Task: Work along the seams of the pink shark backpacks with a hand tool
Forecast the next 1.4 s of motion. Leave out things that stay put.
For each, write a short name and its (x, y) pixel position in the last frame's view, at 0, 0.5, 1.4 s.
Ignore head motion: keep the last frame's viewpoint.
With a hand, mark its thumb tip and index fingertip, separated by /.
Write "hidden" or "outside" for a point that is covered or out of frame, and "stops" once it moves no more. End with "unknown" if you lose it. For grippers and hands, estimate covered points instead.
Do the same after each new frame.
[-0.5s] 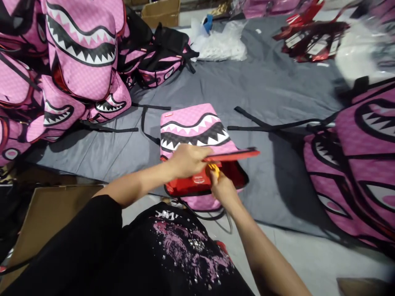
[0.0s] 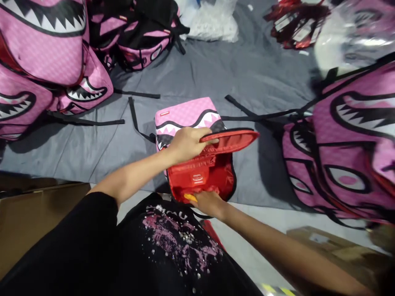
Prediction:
pink shark backpack with red lining: (194, 150) (183, 145) (189, 146)
small yellow hand tool: hidden (211, 145) (206, 186)
left hand: (211, 140)/(206, 146) (182, 132)/(180, 138) (210, 142)/(201, 149)

